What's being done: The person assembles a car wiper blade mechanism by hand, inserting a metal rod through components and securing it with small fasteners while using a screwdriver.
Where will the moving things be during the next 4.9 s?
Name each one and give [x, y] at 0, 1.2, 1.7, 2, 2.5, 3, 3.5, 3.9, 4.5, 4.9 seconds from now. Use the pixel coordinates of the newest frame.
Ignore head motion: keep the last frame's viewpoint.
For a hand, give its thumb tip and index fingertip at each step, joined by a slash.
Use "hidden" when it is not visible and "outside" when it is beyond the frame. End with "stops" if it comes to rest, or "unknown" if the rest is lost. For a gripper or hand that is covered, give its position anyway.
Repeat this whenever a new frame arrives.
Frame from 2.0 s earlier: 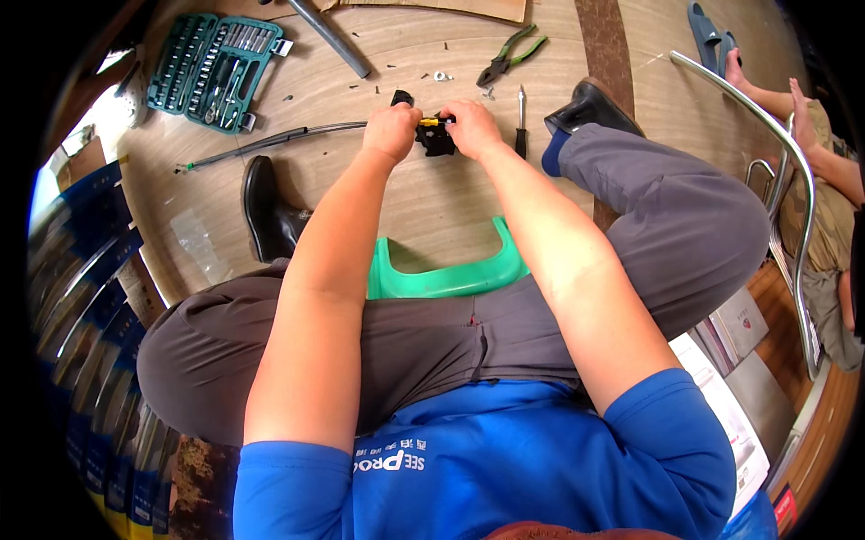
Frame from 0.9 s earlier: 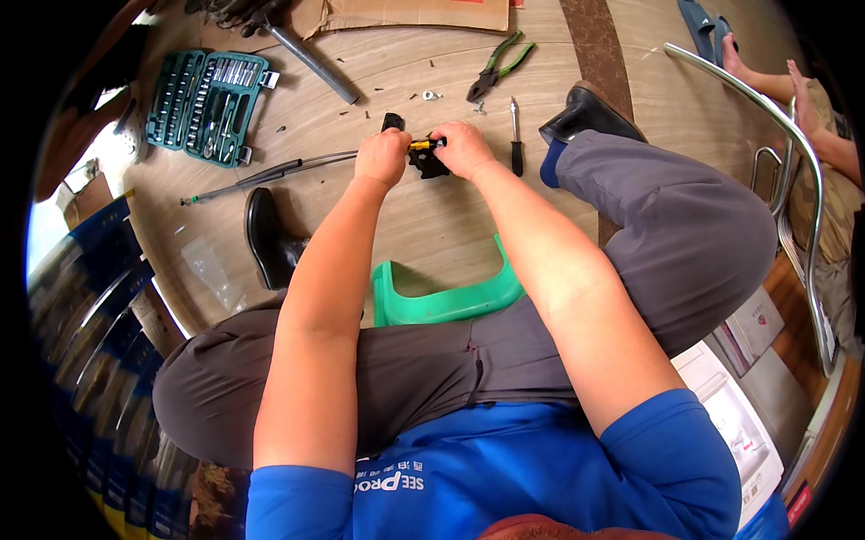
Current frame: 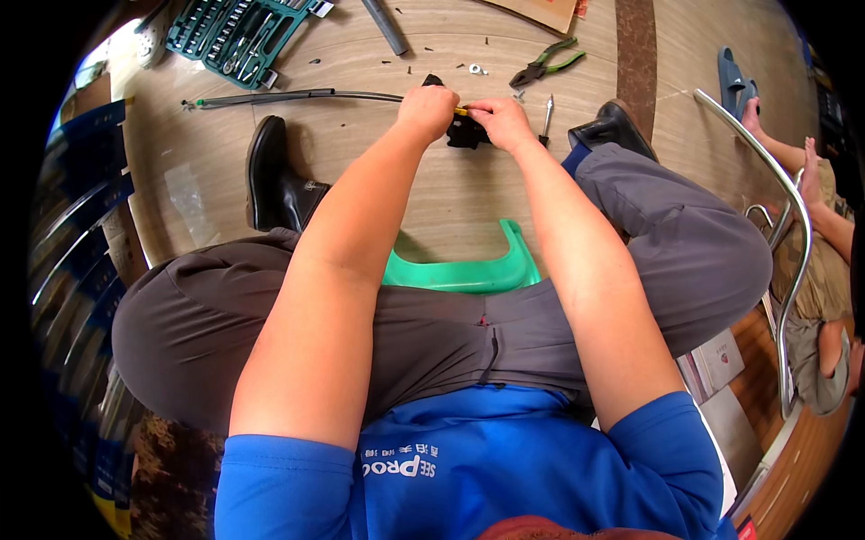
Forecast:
left hand: [444, 109]/[446, 112] [436, 116]/[438, 118] [436, 117]/[438, 117] [435, 120]/[437, 117] [434, 127]/[435, 125] [434, 121]/[436, 121] [436, 113]/[437, 116] [442, 115]/[440, 113] [434, 113]/[434, 114] [432, 113]/[432, 116]
right hand: [469, 111]/[468, 106] [484, 106]/[484, 104] [478, 111]/[478, 111] [467, 122]/[474, 116] [467, 131]/[474, 115] [476, 128]/[478, 115] stops

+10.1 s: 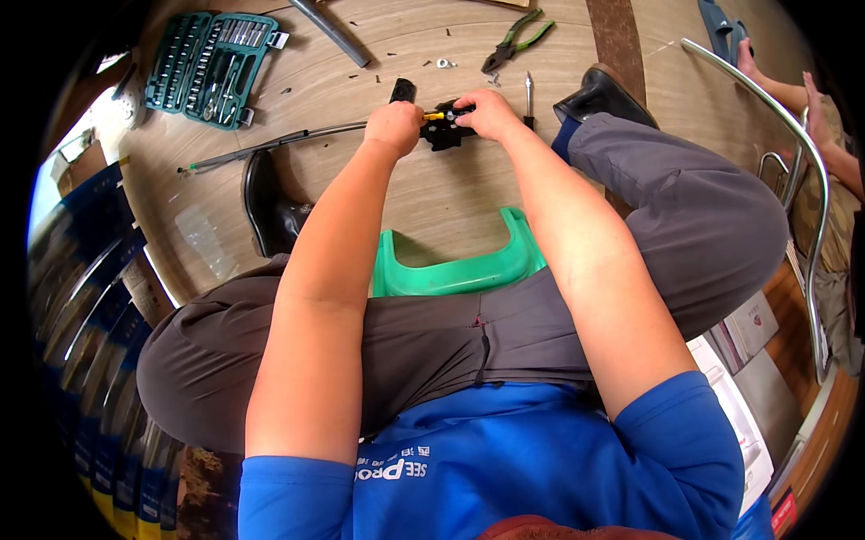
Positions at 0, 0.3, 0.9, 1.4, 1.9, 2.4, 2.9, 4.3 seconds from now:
pair of black cables with yellow ends: [308, 134] [309, 136] [299, 135] [303, 170] [303, 176] [305, 166] [303, 163] [301, 154]

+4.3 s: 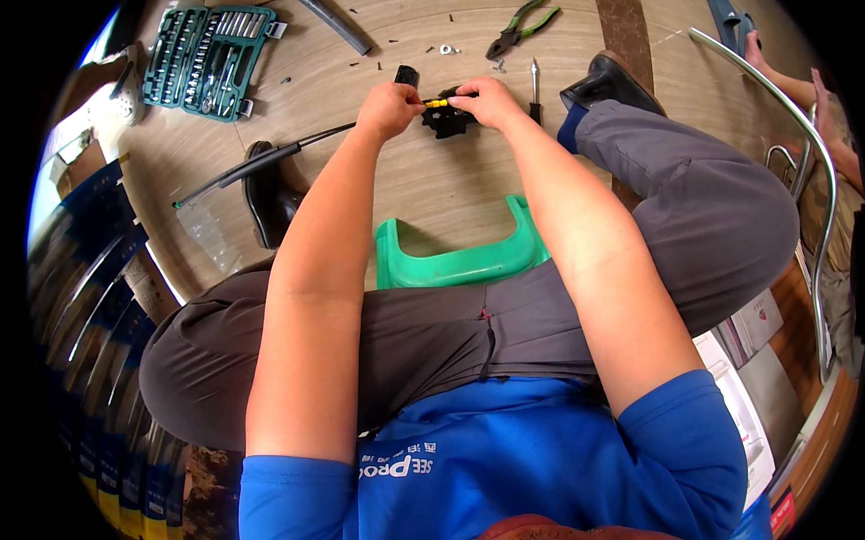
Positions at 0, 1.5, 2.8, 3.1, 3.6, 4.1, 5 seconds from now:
pair of black cables with yellow ends: [301, 144] [303, 142] [297, 130] [297, 127] [301, 127] [304, 108] [313, 108]
right hand: [446, 102]/[456, 93] [446, 108]/[458, 94] [442, 108]/[450, 93] [451, 124]/[458, 95] [460, 114]/[449, 93] [462, 119]/[462, 87] [456, 100]/[456, 91]

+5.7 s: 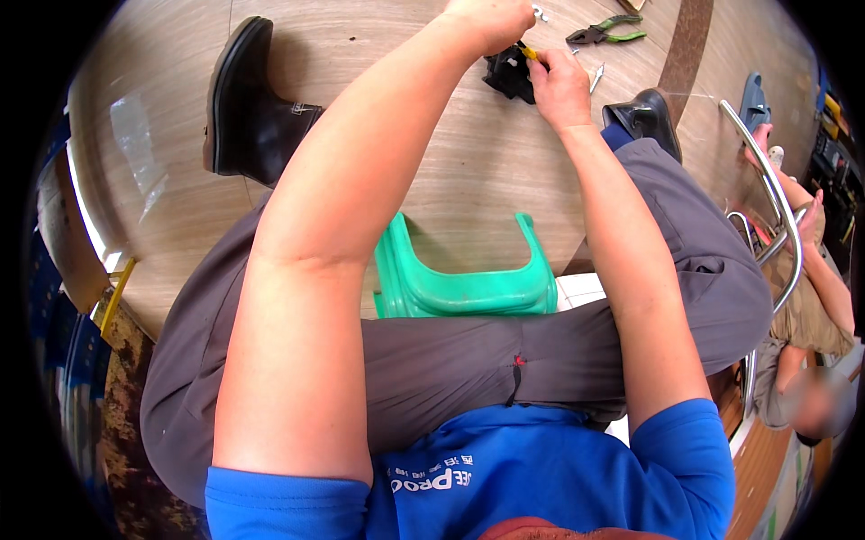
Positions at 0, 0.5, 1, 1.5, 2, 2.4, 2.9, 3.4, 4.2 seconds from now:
pair of black cables with yellow ends: [520, 47] [518, 45] [519, 46] outside outside outside outside outside outside
left hand: [505, 26]/[499, 26] [493, 30]/[490, 31] [495, 29]/[492, 32] [487, 34]/[488, 34] [481, 42]/[478, 40] [491, 52]/[491, 48] [490, 51]/[487, 47] [498, 46]/[492, 43] [499, 43]/[497, 40]
right hand: [530, 61]/[536, 58] [527, 61]/[536, 57] [529, 62]/[536, 59] [527, 62]/[532, 60] [516, 70]/[524, 65] [517, 69]/[522, 63] [517, 75]/[527, 60] [531, 78]/[535, 63] [549, 56]/[545, 47]

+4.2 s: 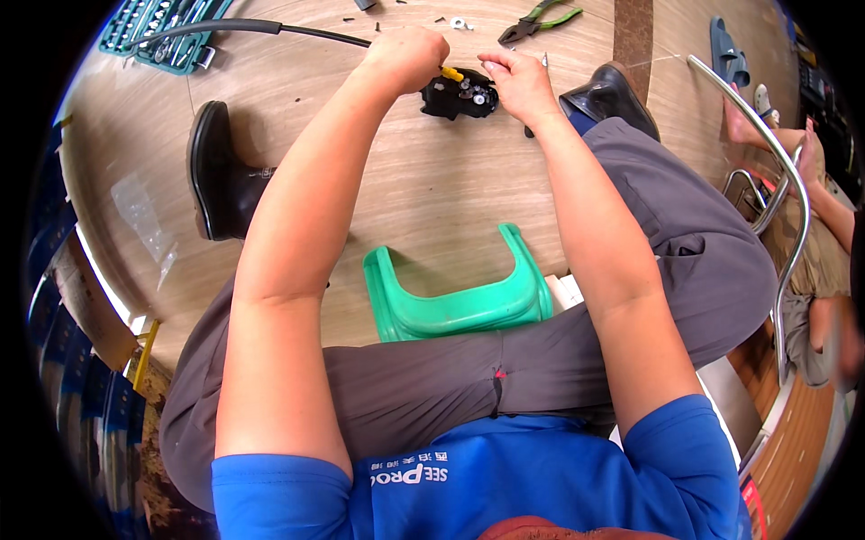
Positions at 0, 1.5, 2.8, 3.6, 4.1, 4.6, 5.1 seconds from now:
pair of black cables with yellow ends: [284, 28] [284, 56] [341, 44] [291, 42] [291, 70] [276, 71] [283, 61]
left hand: [430, 67]/[429, 64] [437, 71]/[430, 65] [429, 68]/[426, 68] [412, 57]/[412, 58] [408, 77]/[404, 71] [404, 76]/[399, 73] [398, 79]/[394, 74]
right hand: [485, 64]/[479, 56] [461, 86]/[462, 75] [459, 78]/[466, 76] [457, 78]/[463, 73] [464, 94]/[467, 82] [459, 97]/[461, 84] [454, 104]/[462, 93]

